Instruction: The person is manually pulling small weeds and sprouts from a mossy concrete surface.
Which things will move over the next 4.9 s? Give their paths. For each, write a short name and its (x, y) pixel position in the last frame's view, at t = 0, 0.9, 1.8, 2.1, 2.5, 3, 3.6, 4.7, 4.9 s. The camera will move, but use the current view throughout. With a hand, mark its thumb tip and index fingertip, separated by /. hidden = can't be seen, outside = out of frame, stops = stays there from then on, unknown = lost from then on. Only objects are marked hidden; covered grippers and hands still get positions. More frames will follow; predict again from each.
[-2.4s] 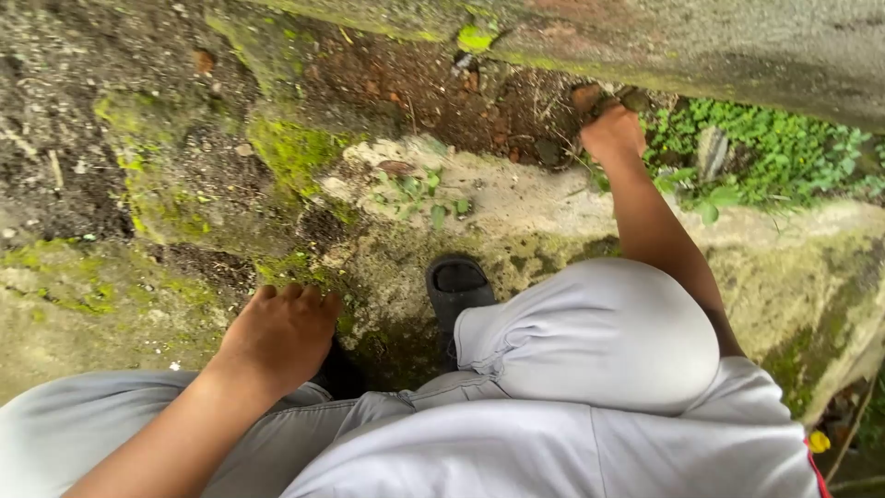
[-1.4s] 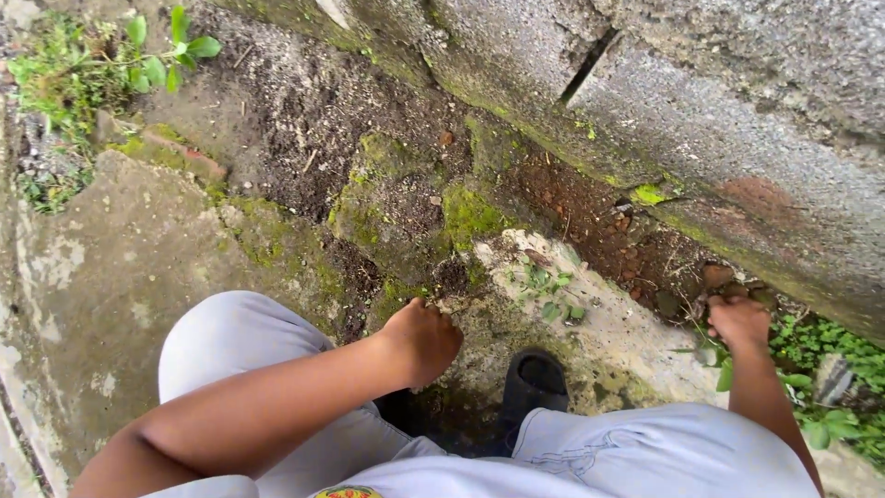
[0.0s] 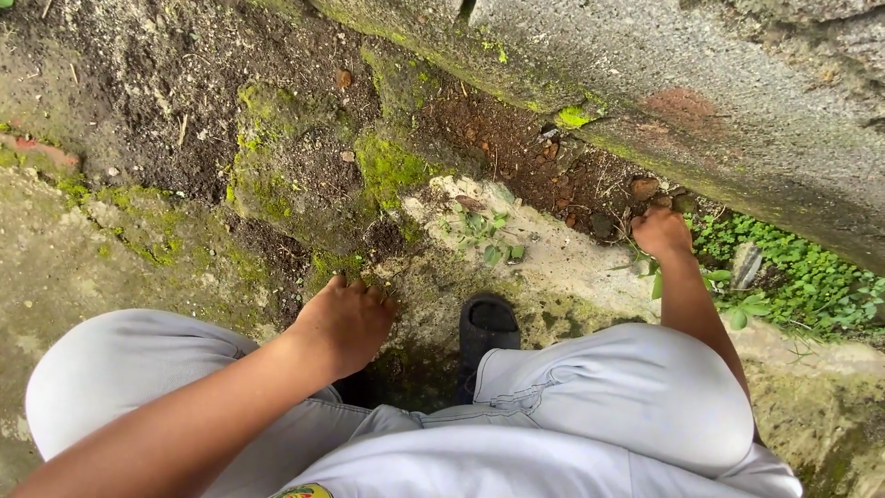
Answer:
left hand: (370, 322)/(376, 319) (367, 322)/(374, 315) (369, 346)/(389, 302) (364, 328)/(371, 320) (366, 327)/(366, 326) (374, 325)/(372, 324) (367, 339)/(368, 323) stops
right hand: (634, 227)/(640, 233) (639, 231)/(646, 234) (637, 230)/(650, 230) (635, 223)/(651, 225) (629, 199)/(623, 203) (516, 224)/(513, 190) (677, 224)/(659, 214) (623, 210)/(619, 201) (625, 209)/(613, 204)

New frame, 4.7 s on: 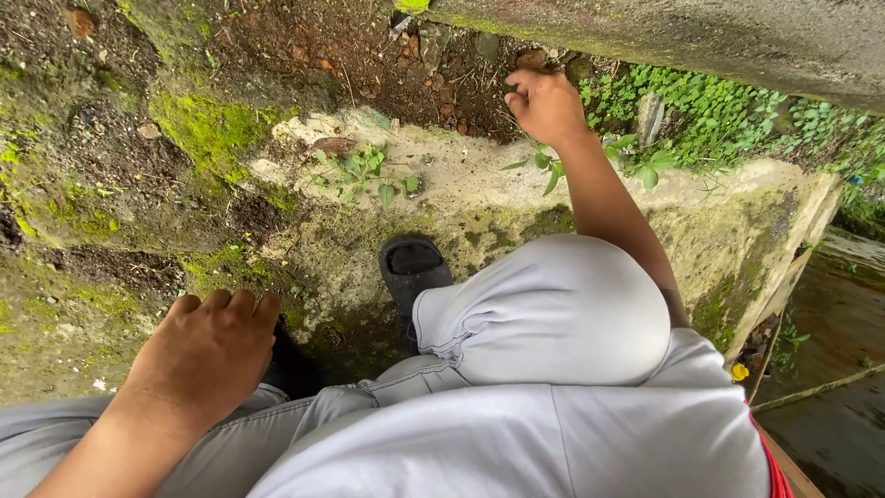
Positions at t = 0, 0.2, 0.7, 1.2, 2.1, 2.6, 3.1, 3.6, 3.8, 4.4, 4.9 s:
right hand: (513, 95)/(506, 86) (515, 94)/(502, 91) (513, 99)/(499, 92) (507, 96)/(498, 88) (516, 95)/(512, 99) (507, 94)/(509, 93) (391, 147)/(370, 144) (503, 106)/(506, 112) (501, 119)/(521, 120) (510, 120)/(513, 132) (506, 113)/(512, 128)

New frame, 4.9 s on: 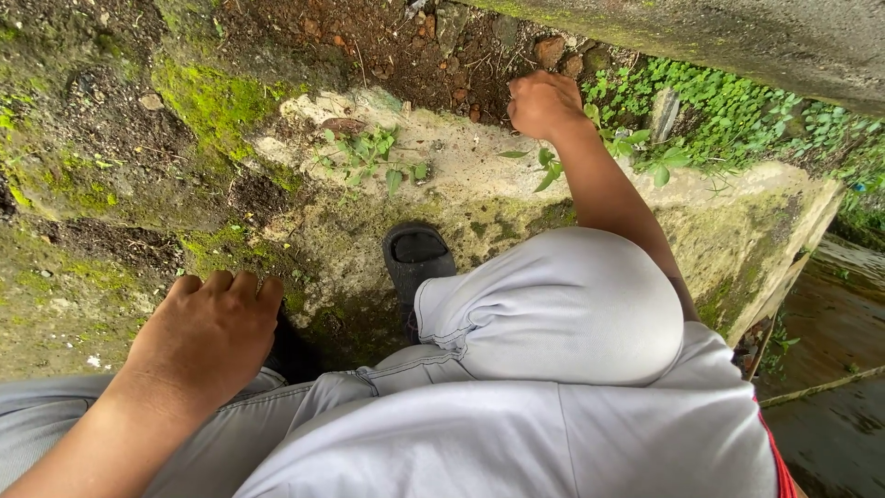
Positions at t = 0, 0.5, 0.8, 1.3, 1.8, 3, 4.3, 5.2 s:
bunch of leafy green weeds: (369, 155) (369, 155) (369, 155) (369, 155) (369, 155) (369, 155) (369, 155) (378, 133)
left hand: (252, 316)/(262, 302) (252, 319)/(261, 306) (251, 320)/(263, 304) (253, 315)/(263, 304) (252, 314)/(260, 301) (250, 321)/(253, 317) (259, 340)/(270, 306) (239, 331)/(245, 321)
right hand: (521, 101)/(526, 117) (523, 113)/(516, 119) (517, 111)/(516, 118) (507, 99)/(513, 119) (509, 98)/(516, 121) (511, 112)/(518, 107) (397, 104)/(385, 106) (347, 162)/(299, 158)

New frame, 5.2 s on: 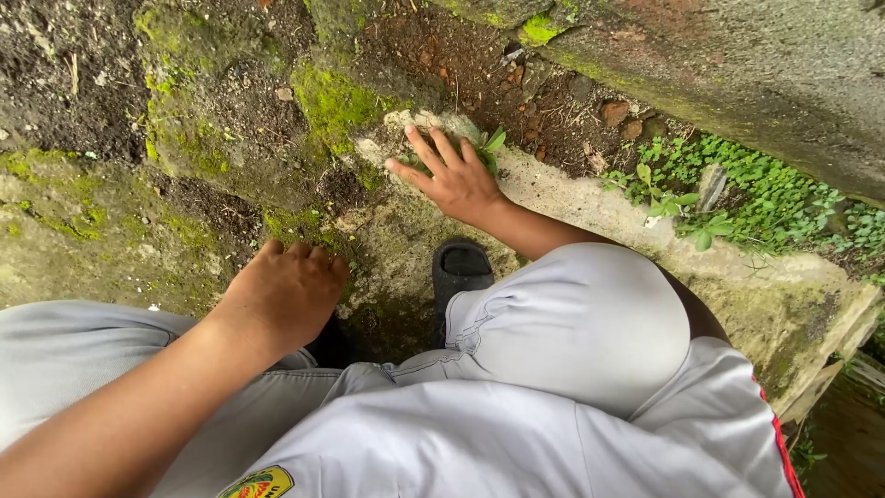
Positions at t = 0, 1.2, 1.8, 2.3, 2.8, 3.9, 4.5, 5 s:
bunch of leafy green weeds: (456, 152) outside hidden hidden hidden hidden hidden hidden
left hand: (318, 287)/(320, 283) (393, 329)/(406, 297) (340, 355)/(368, 309) (340, 312)/(353, 301) (344, 332)/(351, 289) (261, 361)/(257, 330) (297, 325)/(294, 286) (310, 310)/(310, 278)
right hand: (424, 172)/(388, 159) outside (369, 156)/(353, 116) (667, 171)/(672, 149) (643, 165)/(615, 153) (577, 153)/(567, 154) (632, 192)/(609, 189) (597, 172)/(596, 176)

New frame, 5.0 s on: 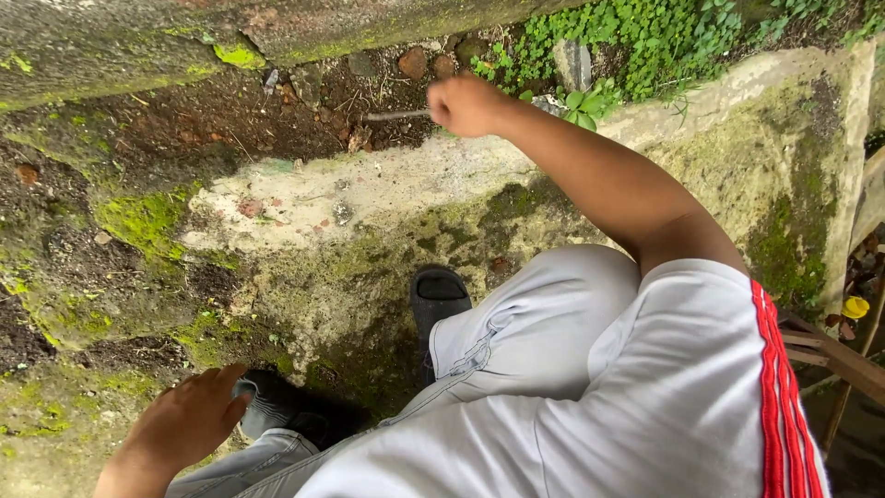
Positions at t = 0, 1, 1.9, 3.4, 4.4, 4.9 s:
clear plastic straw: (401, 115) (388, 137) stops
tiny green sprout: hidden hidden hidden hidden (443, 107) (439, 165)
right hand: (442, 119)/(442, 124) (457, 129)/(476, 140) (470, 108)/(476, 109) (456, 101)/(469, 111) (439, 116)/(456, 129) (418, 173)/(432, 161)

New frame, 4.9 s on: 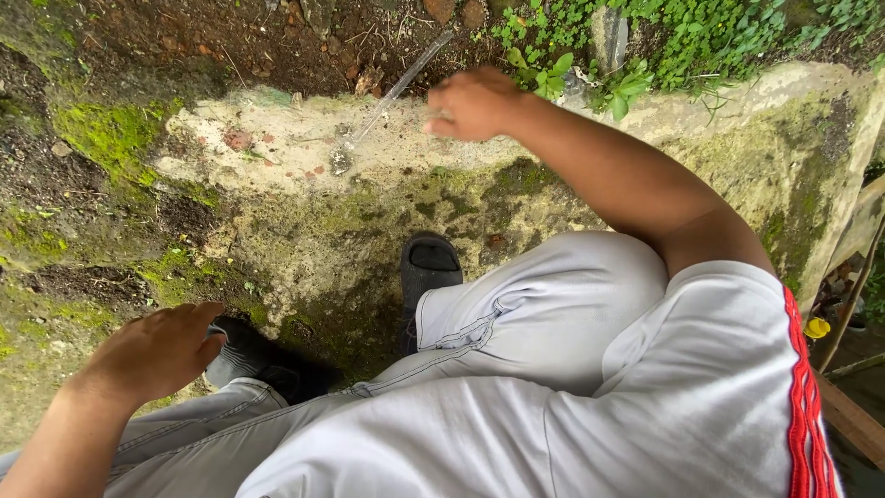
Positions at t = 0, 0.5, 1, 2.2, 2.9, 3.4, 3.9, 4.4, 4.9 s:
tiny green sprout: (451, 126) (439, 183) stops
right hand: (430, 130)/(446, 119) (509, 72)/(529, 75) (496, 67)/(536, 82) (513, 83)/(531, 78) (509, 60)/(536, 45) (536, 90)/(532, 57) (509, 66)/(526, 62) (513, 64)/(520, 57) (500, 48)/(516, 52)

